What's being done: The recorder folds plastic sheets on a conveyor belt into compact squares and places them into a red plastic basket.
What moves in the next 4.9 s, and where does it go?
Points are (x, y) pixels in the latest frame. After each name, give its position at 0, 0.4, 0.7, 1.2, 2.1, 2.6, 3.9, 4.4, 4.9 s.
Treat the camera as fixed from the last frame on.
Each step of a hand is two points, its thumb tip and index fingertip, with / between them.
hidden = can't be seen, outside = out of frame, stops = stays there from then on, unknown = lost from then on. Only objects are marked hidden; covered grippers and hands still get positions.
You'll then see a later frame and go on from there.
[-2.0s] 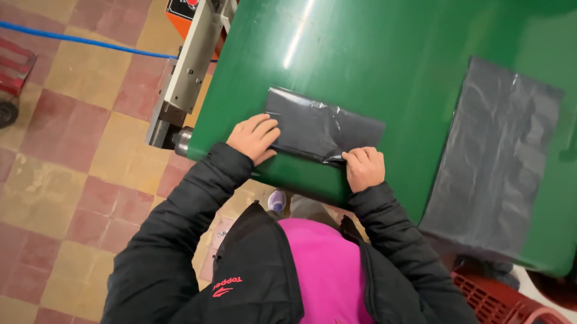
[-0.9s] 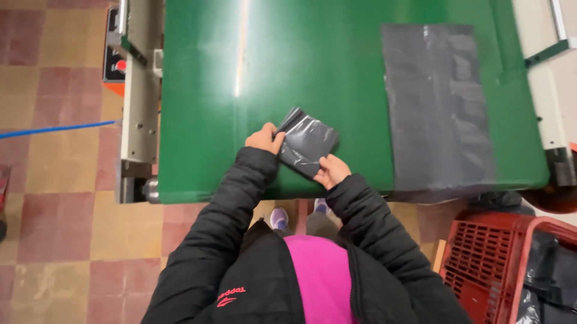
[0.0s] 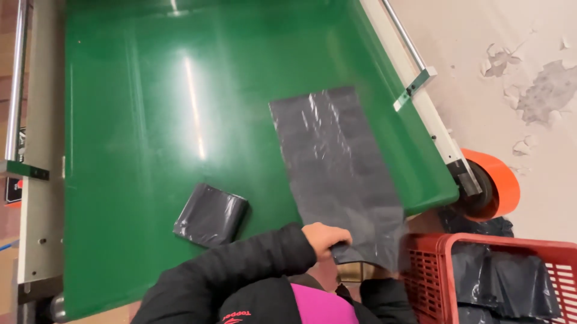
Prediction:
black plastic sheet: (211, 216) (211, 216) (211, 216) (211, 216) (211, 216) (211, 216) hidden (240, 204) (263, 231)
black plastic sheet: (338, 176) (337, 144) (329, 139) (340, 133) (381, 162) (392, 173) (219, 209) (210, 199) (340, 248)
left hand: (332, 251)/(348, 243) (293, 129)/(291, 129) (279, 124)/(272, 127) (319, 147)/(311, 134) (324, 205)/(314, 194) (360, 209)/(356, 210) (223, 187)/(215, 186) (227, 183)/(212, 178) (264, 234)/(267, 218)
right hand: (387, 242)/(389, 231) (374, 135)/(379, 125) (360, 124)/(369, 113) (348, 117)/(349, 110) (390, 195)/(385, 188) (355, 222)/(348, 213) (266, 211)/(271, 189) (250, 201)/(264, 186) (277, 237)/(304, 197)

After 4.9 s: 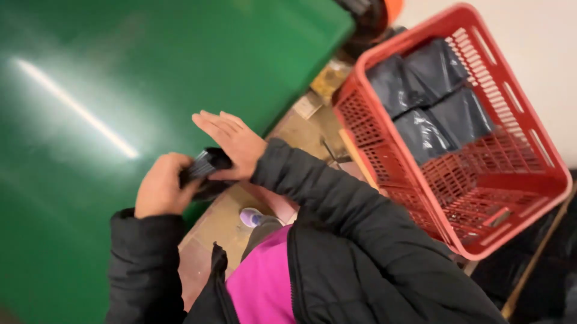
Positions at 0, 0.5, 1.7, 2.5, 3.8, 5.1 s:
black plastic sheet: (206, 173) (445, 170) hidden hidden hidden hidden
black plastic sheet: (206, 167) (459, 168) (406, 167) hidden hidden hidden
black plastic sheet: hidden hidden hidden (44, 279) outside (40, 229)
left hand: (200, 179)/(189, 163) (433, 180)/(468, 151) (412, 221)/(406, 210) (206, 287)/(174, 290) outside/(7, 319) (33, 217)/(0, 213)
right hand: (211, 174)/(200, 117) (455, 174)/(463, 160) (391, 179)/(387, 169) (246, 227)/(241, 215) (111, 195)/(95, 188) (28, 152)/(12, 129)

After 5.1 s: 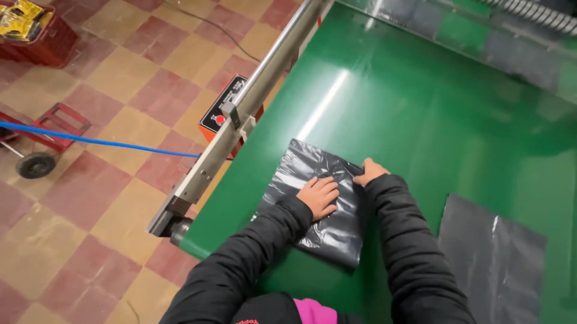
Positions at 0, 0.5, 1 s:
black plastic sheet: (316, 202) (328, 198) (346, 205)
left hand: (335, 208)/(337, 191) (290, 145)/(317, 165) (305, 172)/(304, 155)
right hand: (355, 177)/(367, 166) (367, 202)/(369, 200) (362, 236)/(362, 232)

